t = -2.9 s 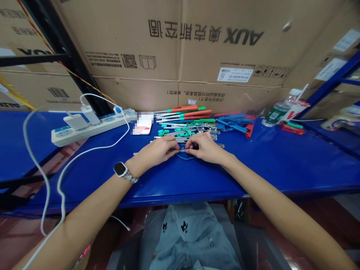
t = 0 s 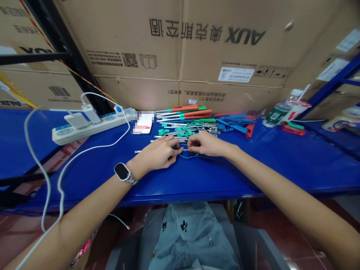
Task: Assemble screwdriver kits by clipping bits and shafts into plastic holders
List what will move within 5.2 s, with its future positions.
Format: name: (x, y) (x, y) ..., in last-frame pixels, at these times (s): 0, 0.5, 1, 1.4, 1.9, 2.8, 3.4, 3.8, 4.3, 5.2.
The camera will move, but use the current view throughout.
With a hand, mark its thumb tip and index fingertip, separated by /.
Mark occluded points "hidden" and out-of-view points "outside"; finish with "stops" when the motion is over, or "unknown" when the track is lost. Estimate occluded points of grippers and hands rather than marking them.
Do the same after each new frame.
left hand: (176, 156)/(181, 154) (178, 155)/(182, 154) (182, 154)/(182, 153) (182, 155)/(181, 155) (184, 153)/(181, 155) (183, 152)/(180, 153) stops

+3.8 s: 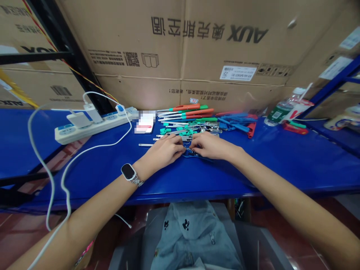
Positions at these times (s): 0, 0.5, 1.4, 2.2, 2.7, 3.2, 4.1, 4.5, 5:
small green plastic clip: hidden hidden hidden hidden hidden (195, 128) (189, 132) (185, 132) (186, 135)
left hand: (185, 151)/(182, 154) (184, 151)/(182, 154) (183, 150)/(184, 150) (173, 146)/(178, 146) (173, 147)/(177, 147) (173, 142)/(180, 141) (192, 139)/(195, 132) (186, 135)/(188, 135) (190, 144)/(189, 135)
right hand: (194, 149)/(191, 154) (195, 150)/(195, 157) (191, 150)/(194, 154) (189, 144)/(188, 147) (193, 140)/(191, 143) (194, 131)/(194, 133) (187, 136)/(192, 136) stops

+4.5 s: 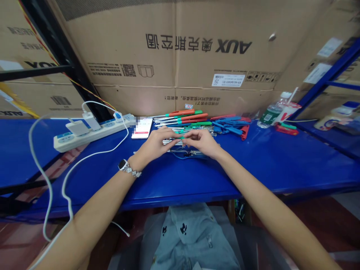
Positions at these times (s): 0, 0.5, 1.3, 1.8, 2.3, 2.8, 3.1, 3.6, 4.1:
small green plastic clip: (179, 137) (181, 139) (180, 152) (180, 152) (182, 154) (182, 153) (183, 153) (182, 155) (179, 152)
left hand: (180, 140)/(183, 140) (185, 148)/(183, 140) (182, 155)/(182, 150) (181, 156)/(179, 151) (178, 154)/(181, 151) (178, 153)/(177, 150) (178, 153)/(177, 152) (181, 155)/(183, 153) (173, 149)/(173, 153)
right hand: (180, 142)/(182, 140) (180, 142)/(184, 141) (188, 151)/(188, 149) (188, 152)/(187, 149) stops

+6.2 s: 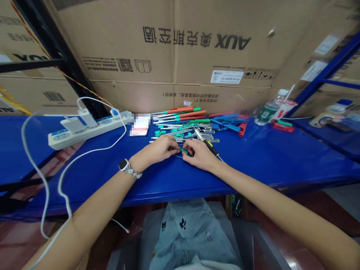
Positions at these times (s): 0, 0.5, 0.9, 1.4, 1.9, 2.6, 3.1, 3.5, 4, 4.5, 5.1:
blue plastic housing with metal shaft: (184, 154) (183, 153) (183, 153) (183, 150) (183, 150) (183, 149) (183, 149) (185, 151) (186, 152) (189, 151) (190, 151)
left hand: (180, 151)/(179, 154) (176, 150)/(178, 155) (176, 148)/(174, 153) (177, 148)/(175, 149) (177, 147)/(176, 149) (178, 147)/(177, 150) (178, 146)/(177, 150) (179, 147)/(181, 148) (180, 152)/(182, 151) (182, 155)/(181, 149) (186, 155)/(191, 143)
right hand: (184, 153)/(186, 152) (185, 153)/(187, 152) (185, 152)/(187, 153) (186, 149)/(187, 149) (188, 149)/(187, 149) (188, 146)/(185, 148) (189, 146)/(187, 149) (189, 152)/(184, 150) (189, 151)/(189, 150) (198, 149)/(193, 148) (197, 151)/(192, 150)

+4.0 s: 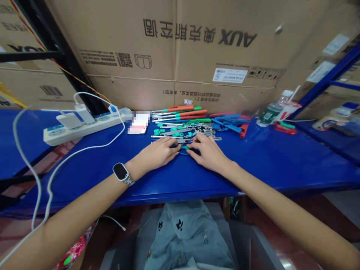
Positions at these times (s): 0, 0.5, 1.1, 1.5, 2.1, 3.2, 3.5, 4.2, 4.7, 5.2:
left hand: (178, 152)/(180, 151) (181, 154)/(180, 149) (184, 155)/(190, 143) (174, 154)/(173, 147) (167, 149)/(169, 150) (165, 136)/(166, 138) (173, 136)/(175, 139) (177, 123)/(181, 123) (165, 121)/(169, 120) (165, 122)/(163, 112)
right hand: (187, 151)/(187, 149) (197, 149)/(192, 148) (196, 151)/(191, 150) (198, 144)/(192, 144) (179, 147)/(177, 148) (186, 135)/(183, 135) (201, 133)/(198, 135) (210, 133)/(207, 134) (179, 121)/(177, 118) (177, 120)/(179, 120)

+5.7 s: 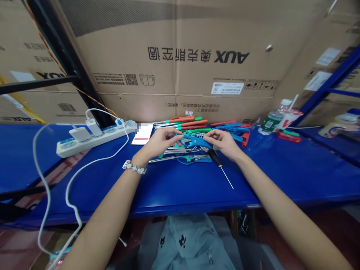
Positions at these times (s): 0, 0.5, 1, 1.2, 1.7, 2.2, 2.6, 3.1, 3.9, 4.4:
blue plastic housing with metal shaft: (192, 159) (188, 160) (186, 160) (188, 161) (189, 161) (192, 160) (191, 160) (192, 160) (185, 159) (183, 158)
blue plastic cover shell: (198, 142) (194, 153) (191, 157) (192, 157) (192, 157) (193, 156) (193, 157) (193, 157) (188, 157) (185, 156)
left hand: (184, 136)/(185, 139) (185, 146)/(180, 153) (182, 151)/(180, 152) (184, 158)/(182, 155) (187, 167)/(184, 158) (189, 165)/(186, 158) (187, 164)/(186, 157) (188, 163)/(187, 156) (187, 164)/(185, 160) (186, 165)/(188, 142)
right hand: (203, 137)/(206, 139) (194, 158)/(191, 151) (191, 164)/(190, 156) (192, 163)/(190, 156) (191, 164)/(190, 157) (196, 162)/(194, 156) (195, 162)/(194, 157) (195, 162)/(196, 158) (184, 161)/(187, 159) (179, 156)/(183, 157)

